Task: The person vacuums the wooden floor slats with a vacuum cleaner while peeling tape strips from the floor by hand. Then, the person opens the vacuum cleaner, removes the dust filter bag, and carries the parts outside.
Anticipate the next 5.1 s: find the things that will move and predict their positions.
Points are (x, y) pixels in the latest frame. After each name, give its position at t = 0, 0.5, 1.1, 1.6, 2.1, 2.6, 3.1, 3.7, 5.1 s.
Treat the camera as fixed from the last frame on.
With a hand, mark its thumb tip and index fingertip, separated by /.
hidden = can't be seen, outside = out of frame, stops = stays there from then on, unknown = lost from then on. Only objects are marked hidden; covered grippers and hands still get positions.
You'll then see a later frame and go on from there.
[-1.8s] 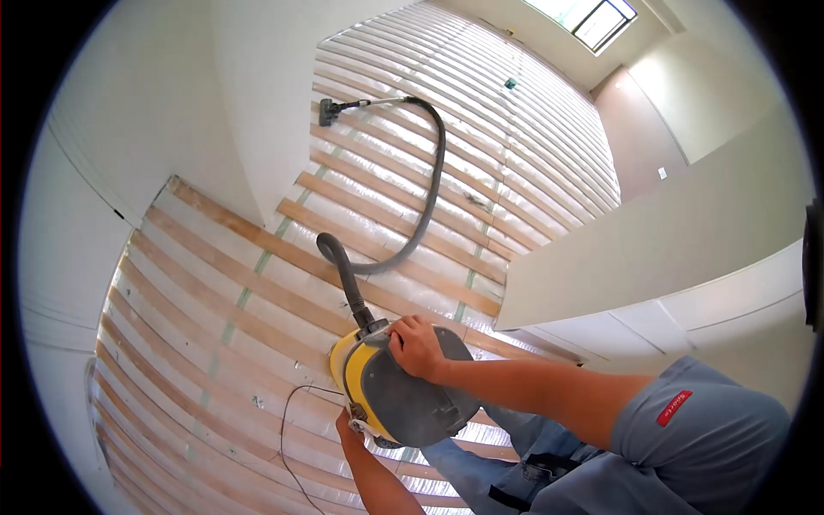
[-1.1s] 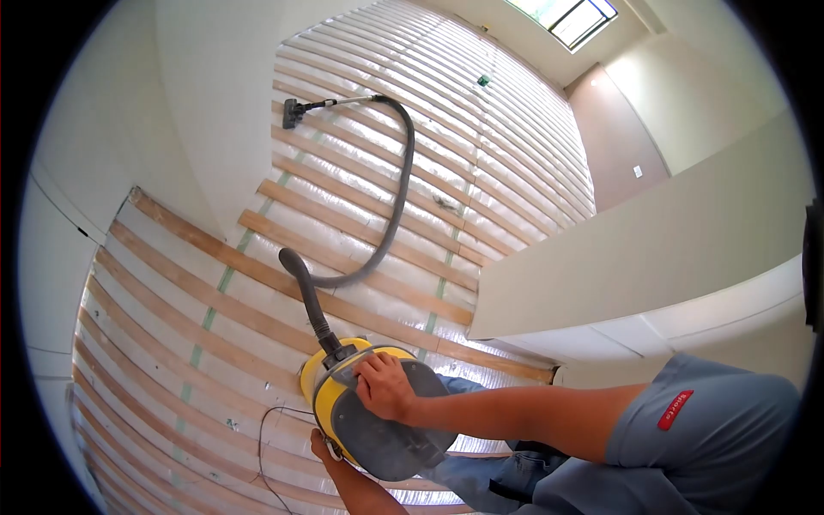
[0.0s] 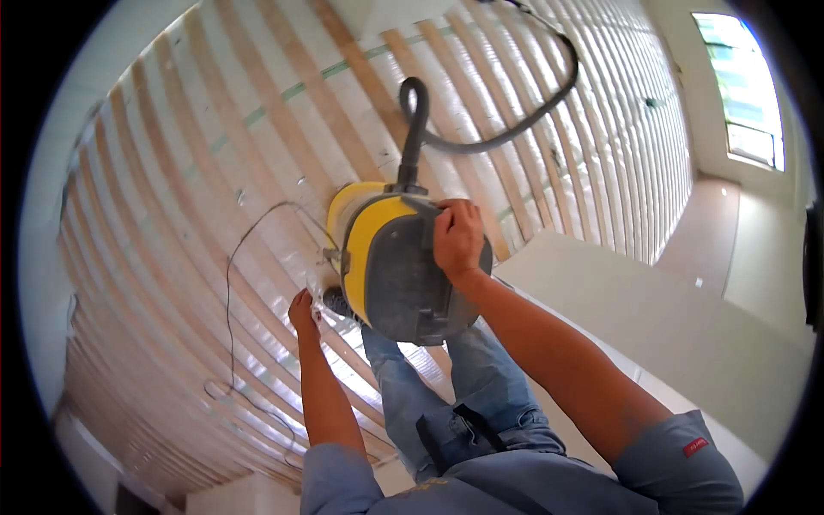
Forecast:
yellow and grey vacuum motor head: (412, 268) (390, 284) (391, 287) (396, 287) (398, 303) (447, 312) (468, 310) (528, 307) (529, 223)
steel vacuum canister with filter bag: (348, 216) (348, 216) (348, 216) (348, 216) (348, 216) (348, 216) (348, 216) (404, 237) (381, 263)
white plastic strap: (317, 313) (304, 304) (319, 331) (408, 384) (413, 374) (391, 365) (389, 303) (396, 288) (430, 328)
left hand: (308, 291)/(312, 287) (295, 286)/(303, 288) (317, 305)/(314, 289) (405, 354)/(401, 339) (385, 344)/(382, 337) (367, 332)/(372, 327) (389, 276)/(396, 293) (376, 279)/(378, 281) (409, 308)/(417, 318)
right hand: (448, 211)/(445, 207) (445, 213)/(437, 209) (446, 215)/(438, 209) (456, 233)/(466, 219) (438, 273)/(442, 278) (522, 294)/(530, 307) (540, 308)/(548, 317) (608, 300)/(613, 312) (543, 217)/(544, 221)

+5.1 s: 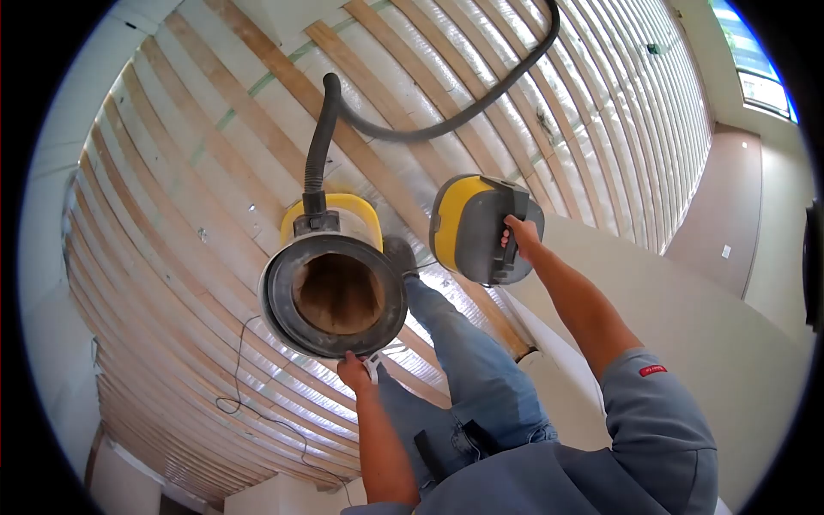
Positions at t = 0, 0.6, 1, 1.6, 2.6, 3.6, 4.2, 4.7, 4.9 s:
steel vacuum canister with filter bag: (335, 286) (324, 289) (325, 290) (320, 290) (323, 284) (328, 276) (290, 304) (219, 310) (186, 312)
grey vacuum hose with floor nozzle: (438, 130) (438, 130) (438, 130) (414, 132) (410, 131) (426, 129) stops
white plastic strap: (372, 367) (363, 365) (356, 370) (357, 376) (263, 301) (271, 249) (321, 477) (211, 474) (167, 465)
left hand: (346, 349)/(359, 356) (334, 350)/(341, 357) (333, 350)/(338, 353) (334, 352)/(334, 349) (273, 254)/(272, 255) (278, 200)/(280, 208) (287, 470)/(306, 473) (232, 503)/(245, 502) (206, 499)/(216, 497)
right hand: (506, 219)/(507, 225) (495, 228)/(502, 229) (493, 232)/(505, 226) (301, 226)/(305, 195) (306, 222)/(323, 188) (351, 232)/(360, 217) (332, 303)/(347, 291) (239, 327)/(241, 309) (209, 346)/(212, 327)

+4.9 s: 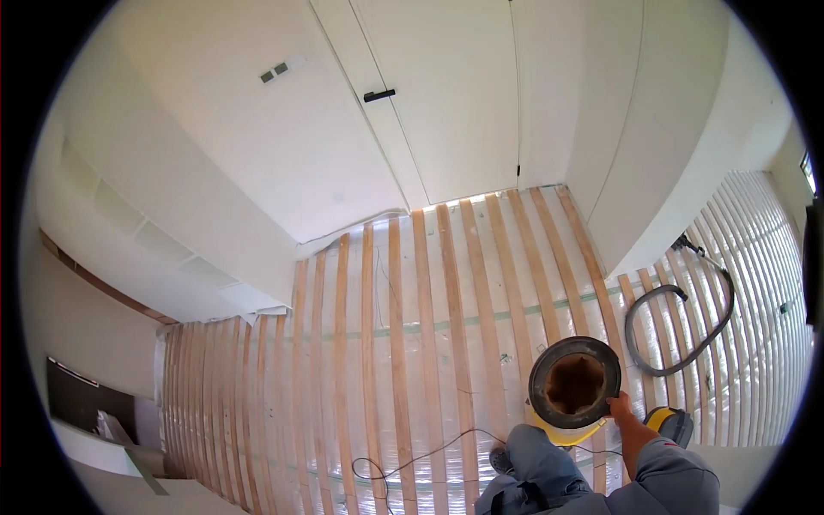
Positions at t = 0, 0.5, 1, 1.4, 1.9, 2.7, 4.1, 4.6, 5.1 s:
steel vacuum canister with filter bag: (574, 385) (583, 310) (556, 283) (504, 269) (448, 308) (439, 347) (456, 341) (452, 234) (478, 180)
white plastic strap: (444, 456) (378, 348) (356, 201) (370, 120) (371, 118) (382, 142) (428, 189) (403, 131) (405, 119)
white door with black handle: (444, 100) (444, 100) (444, 100) (444, 100) (448, 74) (430, 63) (628, 198) stops
left hand: (355, 506)/(372, 512) (366, 323)/(363, 328) (363, 181)/(361, 184) (382, 105)/(384, 90) (383, 103)/(392, 94) (404, 125)/(408, 114) (466, 180)/(468, 181) (406, 125)/(400, 132) (429, 81)/(423, 92)
right hand: (607, 400)/(610, 394) (605, 332)/(604, 329) (564, 308)/(567, 310) (485, 293)/(491, 301) (418, 315)/(419, 320) (405, 353)/(404, 356) (421, 355)/(422, 359) (412, 248)/(419, 251) (448, 194)/(454, 199)

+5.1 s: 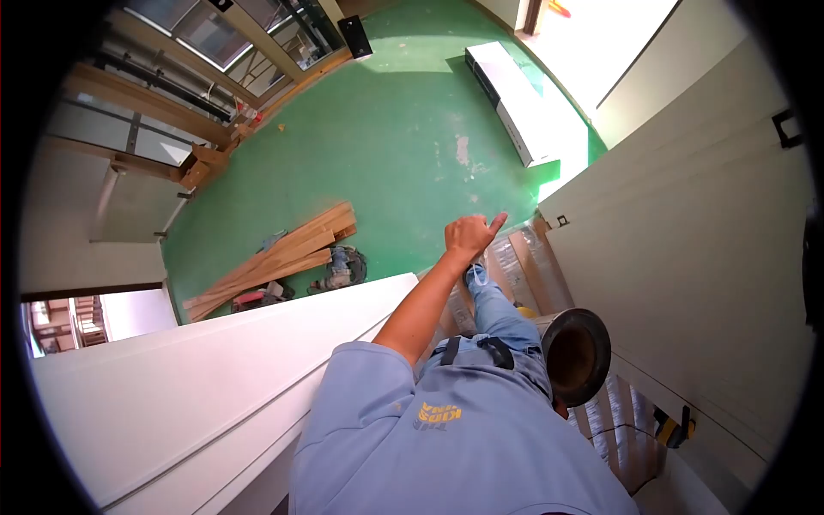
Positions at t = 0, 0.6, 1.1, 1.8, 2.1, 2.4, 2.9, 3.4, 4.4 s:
steel vacuum canister with filter bag: (574, 358) (573, 268) (552, 222) (463, 126) (409, 108) (366, 115) (337, 117) stops
white plastic strap: (465, 322) (421, 233) (397, 177) (309, 185) (299, 199) (302, 219) (305, 193) (333, 73) outside
left hand: (502, 216)/(482, 234) (397, 193)/(416, 218) (380, 165)/(391, 167) (298, 187)/(301, 191) (294, 200)/(299, 199) (296, 216)/(302, 216) (300, 190)/(305, 192) (313, 70)/(327, 82) outside
right hand: (548, 402)/(552, 399) (571, 308)/(569, 312) (538, 226)/(539, 229) (464, 130)/(468, 133) (420, 108)/(422, 109) (379, 108)/(384, 109) (351, 110)/(358, 113) (312, 73)/(321, 81) outside

